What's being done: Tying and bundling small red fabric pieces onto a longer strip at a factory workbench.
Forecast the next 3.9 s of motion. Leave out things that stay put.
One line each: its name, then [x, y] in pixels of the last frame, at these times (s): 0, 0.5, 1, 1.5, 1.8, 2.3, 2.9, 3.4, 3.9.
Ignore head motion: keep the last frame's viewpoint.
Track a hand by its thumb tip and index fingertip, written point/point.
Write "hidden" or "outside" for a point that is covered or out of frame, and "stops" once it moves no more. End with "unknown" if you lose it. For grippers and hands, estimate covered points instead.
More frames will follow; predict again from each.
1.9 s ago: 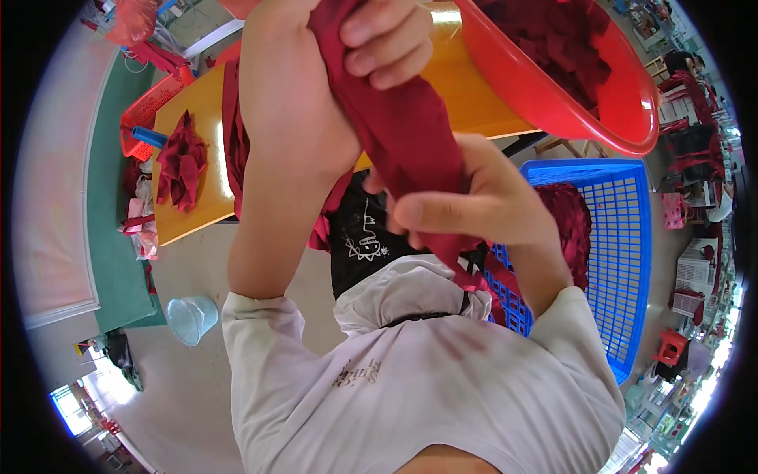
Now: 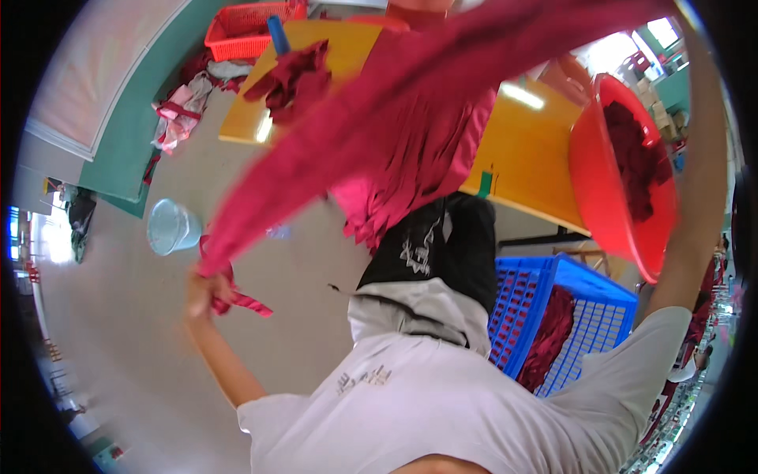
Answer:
wide red fabric strip: [373, 107] [449, 88] [385, 127] [434, 186] [431, 171] [448, 174] hidden hidden hidden
left hand: [217, 271]/[219, 276] [286, 300]/[292, 274] [365, 225]/[378, 213] [421, 239]/[415, 225] [398, 235]/[393, 222] [366, 243]/[349, 231] [339, 274]/[339, 274] [277, 201]/[279, 201] [293, 26]/[287, 24]

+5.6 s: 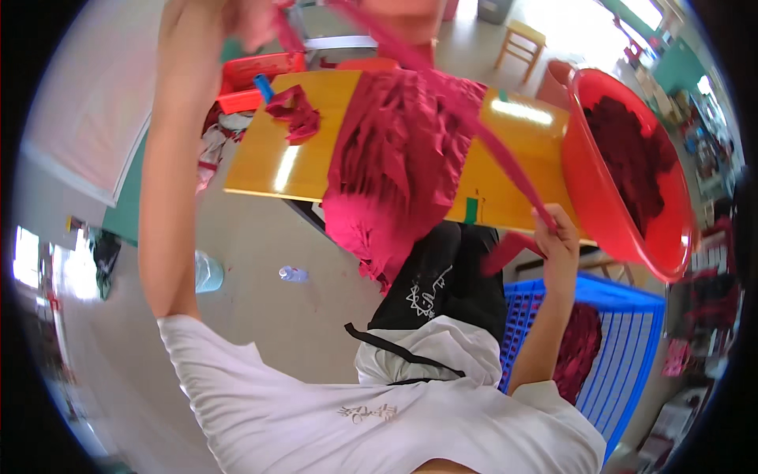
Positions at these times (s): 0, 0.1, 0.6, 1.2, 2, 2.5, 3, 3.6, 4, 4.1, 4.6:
narrow red fabric tie strip: [476, 126] [454, 188] [433, 300] [457, 279] [504, 239] [452, 201] [502, 266] [481, 233] [481, 225] [484, 212] [469, 172]
bundle of red fabric strips: [400, 154] [400, 154] [400, 154] [400, 154] [400, 154] [423, 155] [414, 150] [406, 146] [412, 141] [414, 143] [417, 149]
left hand: outside [272, 68]/[284, 82] [323, 266]/[326, 262] [430, 253]/[435, 262] [358, 145]/[332, 127] [414, 139]/[384, 128] [432, 158]/[397, 131] [412, 167]/[400, 139] [422, 166]/[404, 136] [423, 168]/[401, 137] [424, 172]/[395, 142]
right hand: [532, 216]/[526, 209] [541, 280]/[542, 272] [526, 324]/[529, 319] [457, 301]/[455, 287] [524, 207]/[512, 206] [463, 180]/[447, 179] [434, 158]/[423, 150] [469, 140]/[464, 156] [464, 122]/[464, 126] [473, 106]/[474, 108] [469, 37]/[485, 50]

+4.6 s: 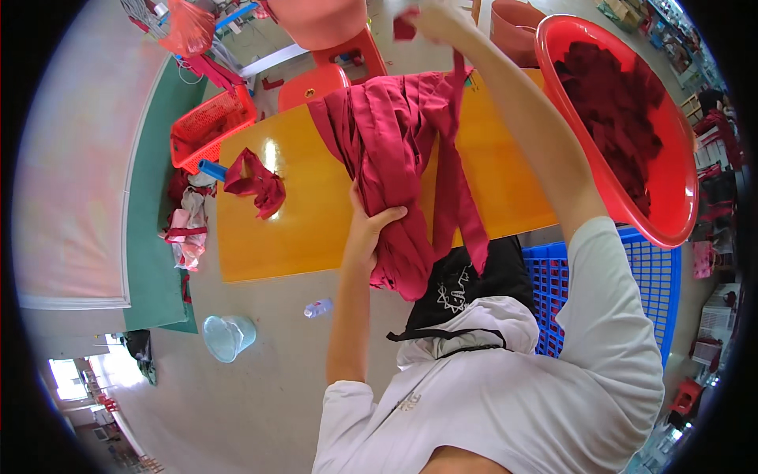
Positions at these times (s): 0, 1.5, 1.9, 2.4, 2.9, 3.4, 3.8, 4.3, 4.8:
narrow red fabric tie strip: [451, 178] [473, 183] [435, 189] [475, 219] [487, 238] [440, 243] [468, 254] stops
bundle of red fabric strips: [391, 172] [391, 171] [389, 181] [400, 181] [401, 179] [400, 179] [409, 181] stops
left hand: [407, 211]/[365, 178] [403, 209]/[364, 172] [402, 215]/[371, 171] [402, 211]/[364, 173] [400, 210]/[367, 172] [397, 199]/[356, 161] [390, 184]/[369, 151] [404, 187]/[370, 152] [402, 197]/[373, 162]
right hand: [405, 28]/[427, 35] [422, 201]/[428, 197] [416, 165]/[415, 161] [502, 269]/[502, 276] [483, 192]/[467, 196] [405, 188]/[391, 188] [380, 169]/[367, 166] [383, 166]/[371, 163] [383, 173]/[372, 171]

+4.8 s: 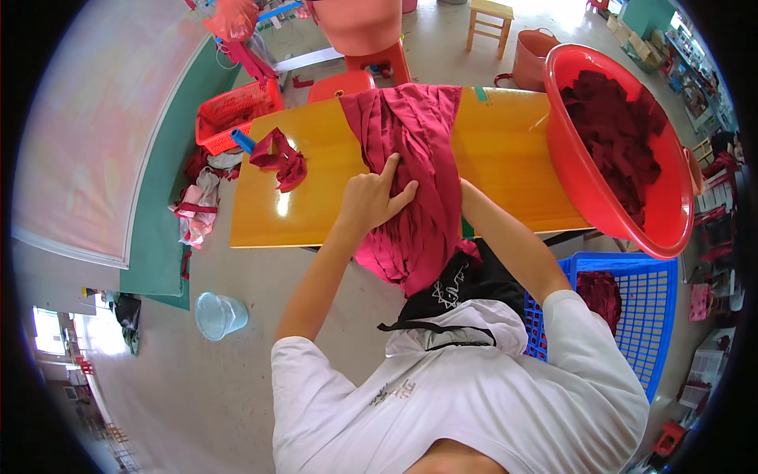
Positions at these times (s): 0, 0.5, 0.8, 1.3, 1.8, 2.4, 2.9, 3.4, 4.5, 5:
narrow red fabric tie strip: [469, 249] [465, 256] [465, 238] [478, 185] [471, 169] [437, 139] [374, 153] [397, 161] [417, 142] [414, 131]
bundle of red fabric strips: [420, 178] [411, 182] [408, 185] [405, 191] [413, 192] [417, 200] [417, 198] [403, 209] [416, 191] [417, 198]
left hand: [413, 185]/[392, 153] [395, 193]/[363, 162] [379, 190]/[346, 171] [314, 219]/[309, 230] [444, 123]/[455, 147] [435, 147]/[441, 137] [417, 126]/[420, 155] [390, 127]/[419, 150] [412, 118]/[421, 138] [421, 124]/[431, 146]
right hand: [399, 165]/[389, 162] [406, 174]/[396, 172] [429, 183]/[420, 181] [505, 183]/[507, 183] [460, 153]/[472, 159] [433, 121]/[435, 120] [433, 157]/[422, 150] [444, 160]/[449, 171] [387, 348]/[388, 343] [395, 281]/[402, 258]

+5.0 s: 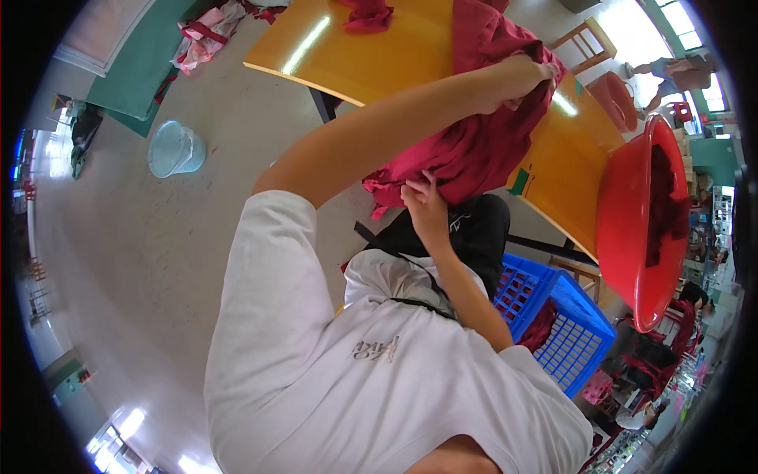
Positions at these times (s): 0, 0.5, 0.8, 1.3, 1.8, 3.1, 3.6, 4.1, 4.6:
narrow red fabric tie strip: [542, 69] [543, 70] [549, 68] [548, 75] [526, 119] [489, 111] [493, 118] [538, 150] [517, 169]
bundle of red fabric strips: [491, 124] [495, 130] [495, 128] [498, 120] [486, 117] [489, 111] [494, 117] [505, 110] [491, 116]
left hand: [553, 68]/[548, 92] [559, 80]/[551, 103] [563, 71]/[560, 97] [564, 81]/[550, 107] [559, 93]/[547, 121] [440, 35]/[447, 56] [466, 46]/[457, 67] [564, 112]/[548, 122] [543, 121]/[527, 130]
right hand: [404, 191]/[421, 172] [404, 164]/[409, 175] [382, 199]/[388, 212] [419, 238]/[413, 240] [499, 140]/[492, 161] [590, 137]/[573, 161] [575, 167]/[563, 196] [573, 176]/[566, 167] [587, 432]/[594, 401]

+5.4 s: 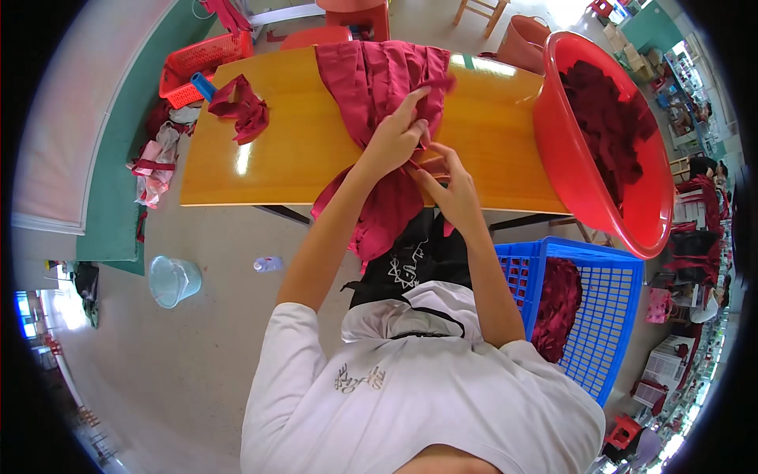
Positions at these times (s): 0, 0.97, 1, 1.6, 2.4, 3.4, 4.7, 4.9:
narrow red fabric tie strip: [415, 164] [412, 141] [404, 141] [388, 156] [422, 157] [390, 139] [383, 165] [380, 166]
left hand: [426, 125]/[428, 104] [409, 123]/[401, 136] [402, 115]/[397, 130] [349, 112]/[349, 127] [423, 118]/[416, 126] [377, 104]/[389, 128] [361, 118]/[396, 135] [368, 121]/[399, 142]
right hand: [425, 170]/[429, 149] [423, 151]/[421, 150] [412, 158]/[415, 156] [423, 168]/[439, 172] [443, 161]/[453, 167] [397, 131]/[402, 110] [391, 203]/[401, 212] [390, 199]/[399, 209]

